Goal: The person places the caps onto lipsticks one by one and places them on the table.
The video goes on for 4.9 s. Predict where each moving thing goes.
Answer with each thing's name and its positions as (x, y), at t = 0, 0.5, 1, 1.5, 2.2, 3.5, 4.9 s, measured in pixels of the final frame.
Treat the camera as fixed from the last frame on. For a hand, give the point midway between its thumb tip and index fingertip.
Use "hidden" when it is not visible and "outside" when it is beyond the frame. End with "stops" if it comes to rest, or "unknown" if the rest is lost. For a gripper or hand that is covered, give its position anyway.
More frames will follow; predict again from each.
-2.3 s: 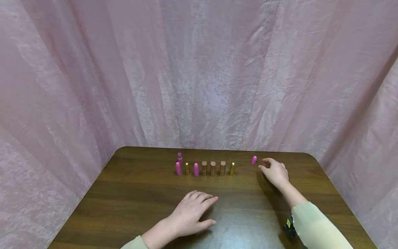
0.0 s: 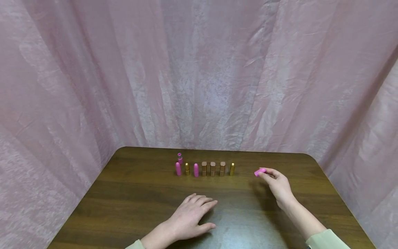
pink lipstick cap: (260, 172) (261, 183) (261, 186) stops
pink lipstick tube: (180, 158) (180, 158) (180, 158) (180, 158) (180, 158) (162, 159) (186, 182)
left hand: (214, 212) (210, 210) (185, 178) (166, 158) (175, 159) (161, 161) (184, 183)
right hand: (256, 170) (258, 181) (258, 184) stops

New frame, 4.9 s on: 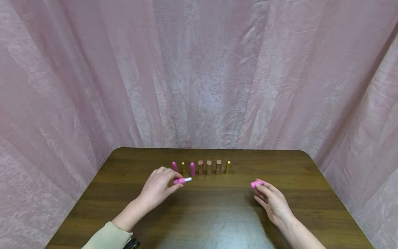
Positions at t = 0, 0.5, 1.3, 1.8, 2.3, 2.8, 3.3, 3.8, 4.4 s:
pink lipstick cap: (257, 183) (251, 184) (238, 184) (231, 185) (227, 187) (226, 188) (225, 188) (217, 187) (178, 175)
pink lipstick tube: (182, 181) (199, 183) (212, 184) (215, 186) (216, 187) (216, 187) (215, 188) (208, 189) (175, 180)
left hand: (180, 182) (198, 184) (211, 186) (213, 187) (215, 188) (216, 188) (215, 189) (209, 190) (176, 180)
right hand: (254, 181) (248, 182) (235, 183) (228, 185) (224, 186) (223, 187) (222, 186) (224, 184) (243, 183)

